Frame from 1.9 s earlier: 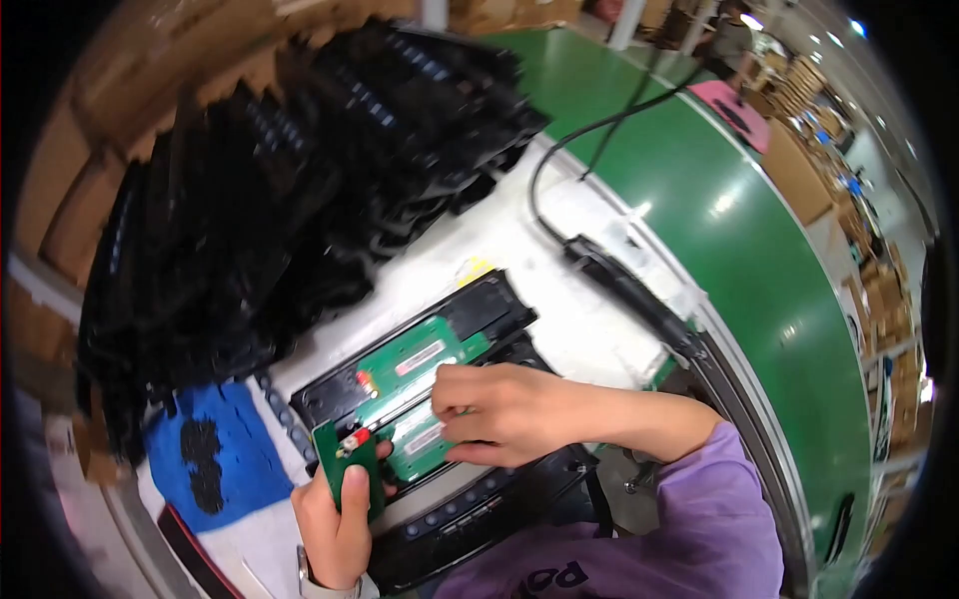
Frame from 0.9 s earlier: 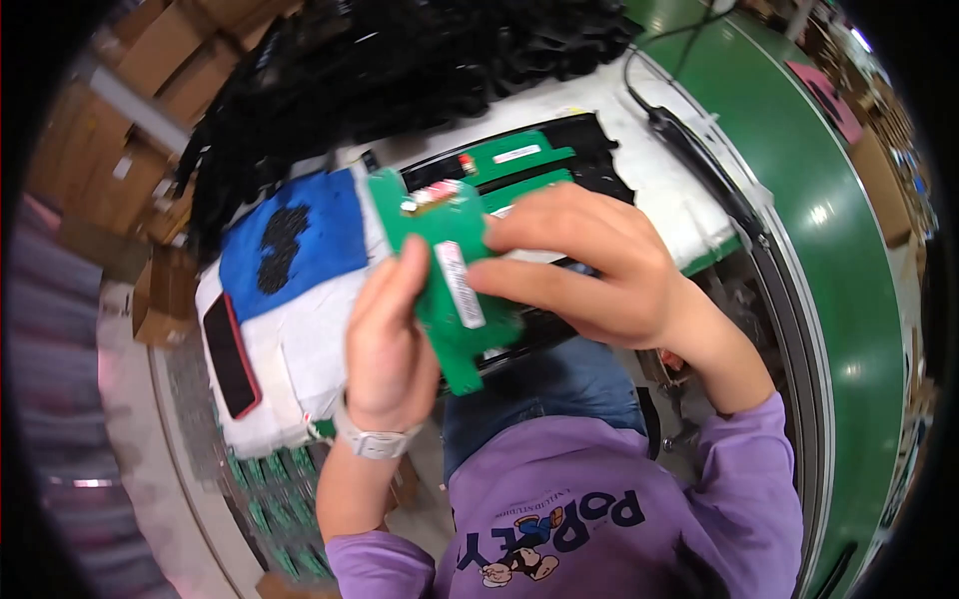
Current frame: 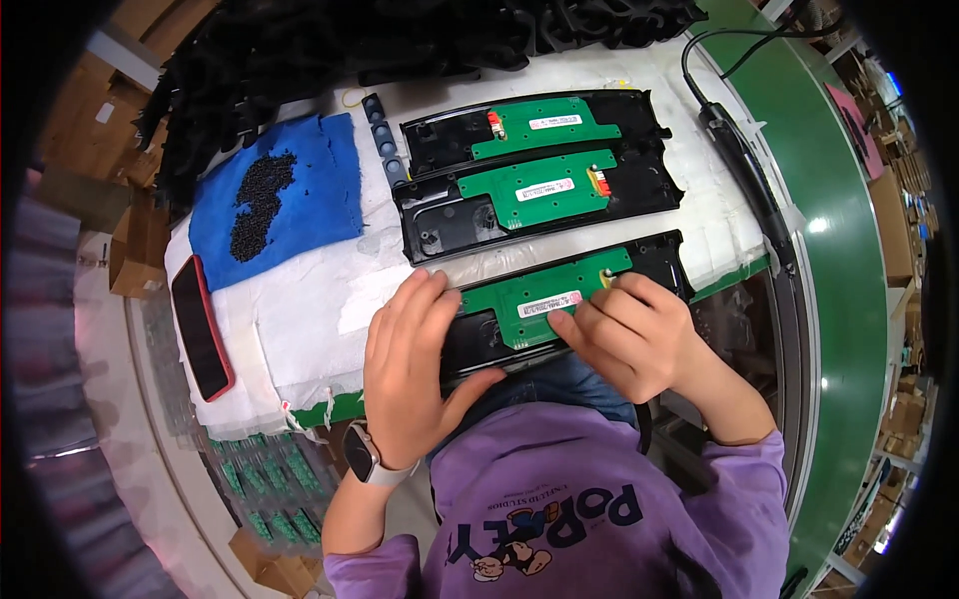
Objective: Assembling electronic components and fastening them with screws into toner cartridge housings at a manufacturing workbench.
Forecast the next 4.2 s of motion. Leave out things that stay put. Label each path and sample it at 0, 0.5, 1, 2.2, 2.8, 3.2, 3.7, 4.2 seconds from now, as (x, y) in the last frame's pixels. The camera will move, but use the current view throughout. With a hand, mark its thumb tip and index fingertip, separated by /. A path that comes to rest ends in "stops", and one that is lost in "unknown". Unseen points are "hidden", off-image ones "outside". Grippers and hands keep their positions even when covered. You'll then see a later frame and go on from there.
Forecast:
black electric screwdriver: (749, 183) (749, 183) (749, 183) (742, 168) outside outside outside outside
handful of small black screws: hidden hidden hidden (242, 194) (323, 167) (410, 147) (408, 162) hidden
left hand: (491, 371)/(458, 294) (492, 371)/(494, 317) (490, 363)/(496, 311) (223, 183)/(235, 175) (441, 108)/(475, 129) (438, 129)/(454, 133) (441, 143)/(457, 142) (361, 131)/(383, 127)
right hand: (580, 335)/(571, 311) (585, 334)/(578, 295) (582, 336)/(569, 291) (738, 179)/(745, 160) unknown

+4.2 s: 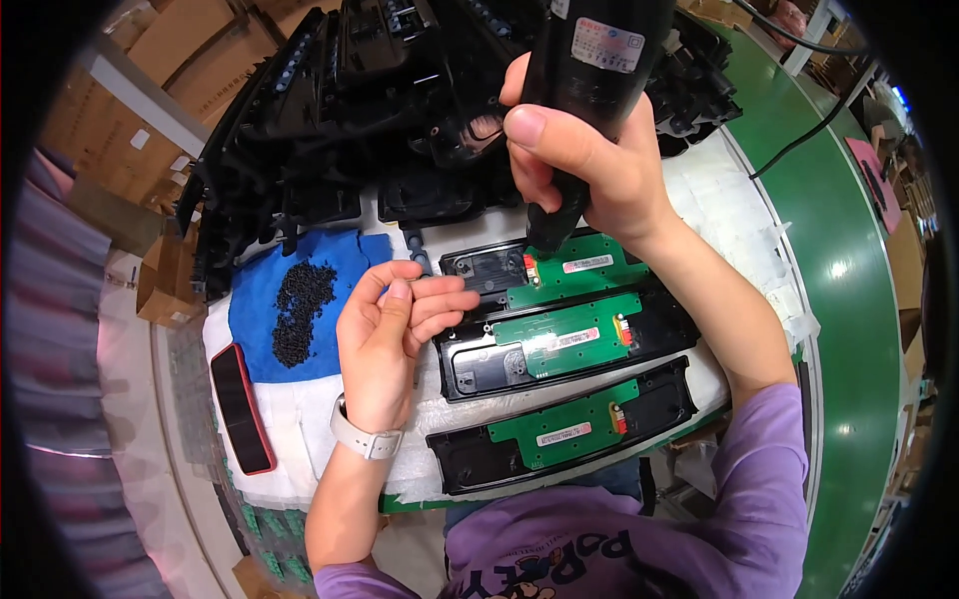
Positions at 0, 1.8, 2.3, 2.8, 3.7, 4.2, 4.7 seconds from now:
black electric screwdriver: (581, 105) (536, 108) hidden hidden (640, 89) (585, 119) (803, 175)
left hand: (402, 275)/(423, 269) (433, 331)/(420, 313) (369, 295)/(380, 297) (444, 289)/(445, 289) (414, 296)/(428, 293) (390, 285)/(411, 298) (467, 312)/(487, 316)
right hand: (512, 123)/(519, 130) (525, 51)/(519, 58) unknown

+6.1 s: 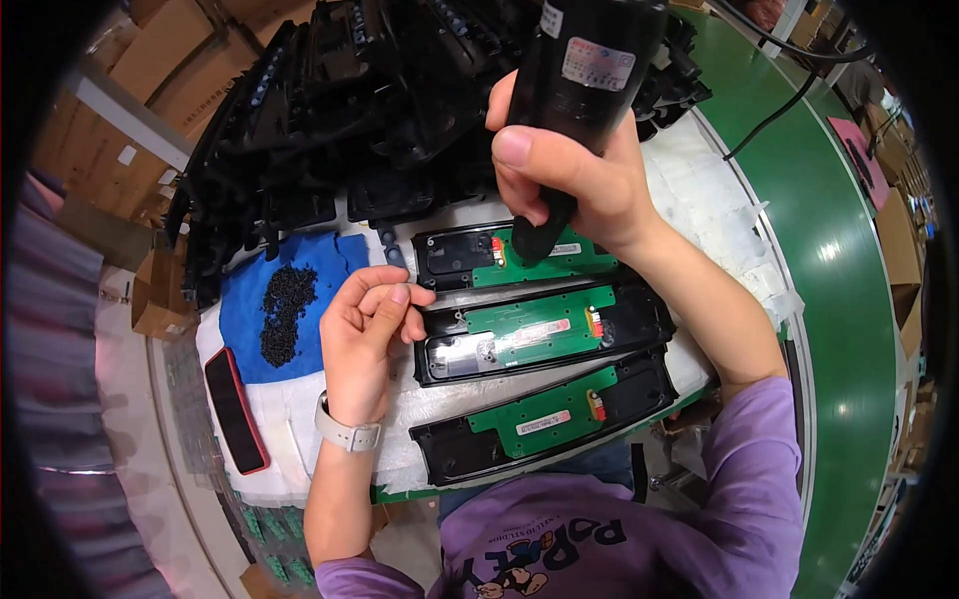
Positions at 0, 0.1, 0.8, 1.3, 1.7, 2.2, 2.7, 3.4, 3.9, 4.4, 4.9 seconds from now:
black electric screwdriver: (569, 120) (564, 121) (661, 130) (660, 158) (678, 164) (635, 205) (591, 235) (726, 229) (702, 239) (695, 245) (689, 233)
left hand: (401, 284)/(408, 276) (400, 280)/(407, 274) (427, 283)/(433, 265) (468, 327)/(470, 308) (449, 302)/(462, 284) (390, 270)/(420, 272) (418, 273)/(412, 258) (500, 336)/(503, 331) (510, 369)/(508, 363) (503, 371)/(501, 365) (511, 368)/(500, 363)
right hand: (503, 138)/(504, 143) (489, 156)/(496, 158) (625, 97)/(540, 86) (711, 76)/(575, 62) (713, 101)/(606, 87) (529, 259)/(544, 204) (502, 294)/(513, 248) (835, 198)/(748, 133) (781, 172)/(666, 143) (778, 178)/(665, 139) (717, 150)/(629, 133)

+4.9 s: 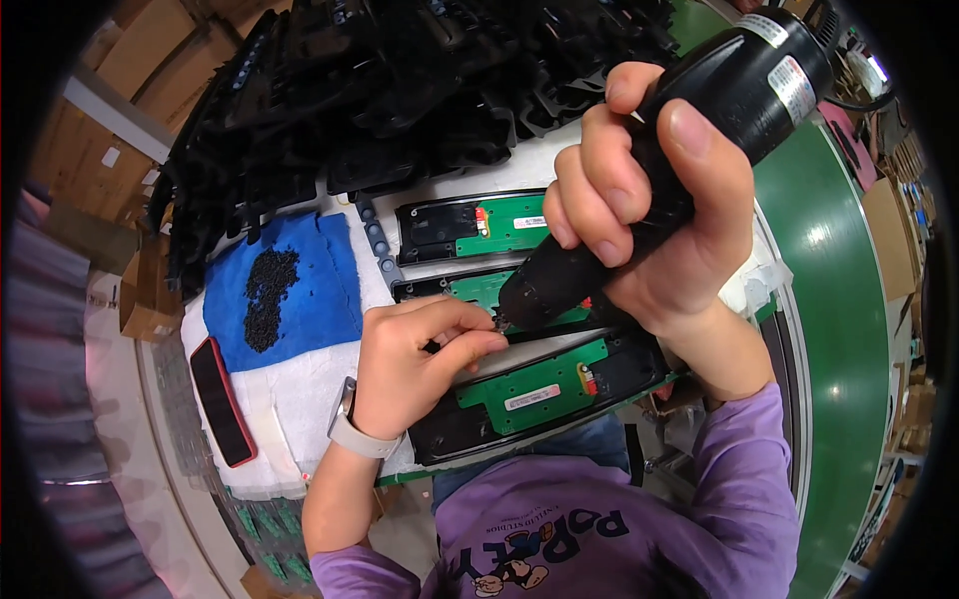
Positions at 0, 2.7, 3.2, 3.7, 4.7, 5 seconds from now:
black electric screwdriver: (667, 172) hidden hidden hidden (707, 165) (701, 164)
left hand: (495, 339)/(484, 334) (481, 317)/(475, 311) (479, 309)/(473, 304) (481, 306)/(472, 305) (496, 314)/(492, 313) (499, 320)/(493, 314)

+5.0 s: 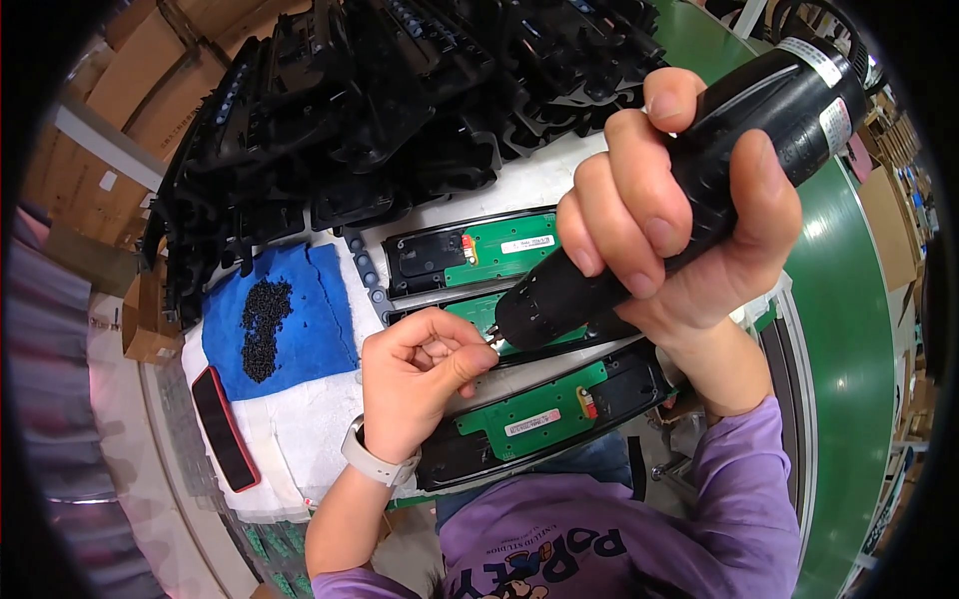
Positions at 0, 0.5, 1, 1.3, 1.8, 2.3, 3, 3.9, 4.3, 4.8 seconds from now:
black electric screwdriver: (682, 195) (683, 153) (636, 122) (622, 124) (608, 137) (693, 180) (665, 190) (695, 153) (654, 161) (624, 205)
left hand: (488, 350)/(481, 344) (452, 318)/(469, 307) (403, 300)/(420, 292) (417, 304)/(436, 302) (439, 315)/(441, 295) (477, 340)/(483, 330) (475, 351)/(469, 335) (392, 297)/(396, 269) (358, 273)/(379, 268) (398, 254)/(397, 249)
right hand: (779, 133)/(658, 89) (717, 86)/(620, 72) (566, 144)/(560, 133) (546, 143)/(558, 151) (526, 185)/(536, 158) (759, 117)/(642, 89) (717, 107)/(624, 90) (646, 172)/(610, 122) (551, 218)/(565, 169) (527, 253)/(539, 202)

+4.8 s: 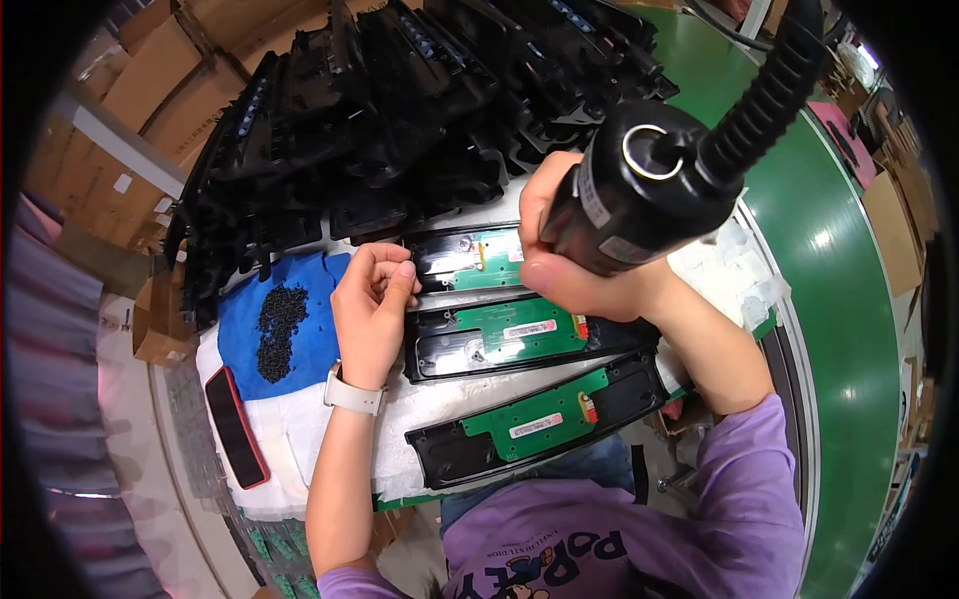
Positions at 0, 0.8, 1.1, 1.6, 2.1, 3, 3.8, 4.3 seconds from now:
black electric screwdriver: (614, 217) (672, 217) (656, 205) (623, 117) (574, 103) (694, 227) (660, 233) (653, 229)
left hand: (410, 263)/(409, 259) (503, 351)/(493, 346) (486, 342)/(491, 332) (425, 308)/(432, 290) (422, 308)/(434, 287) (470, 340)/(472, 330) (353, 319)/(347, 315) (288, 310)/(282, 306)
right hand: (528, 261)/(539, 216) (759, 181)/(671, 144) (717, 116)/(654, 109) (569, 108)/(573, 116) (514, 128)/(533, 135) (775, 178)/(678, 129) (763, 170)/(686, 128) (735, 180)/(660, 143)

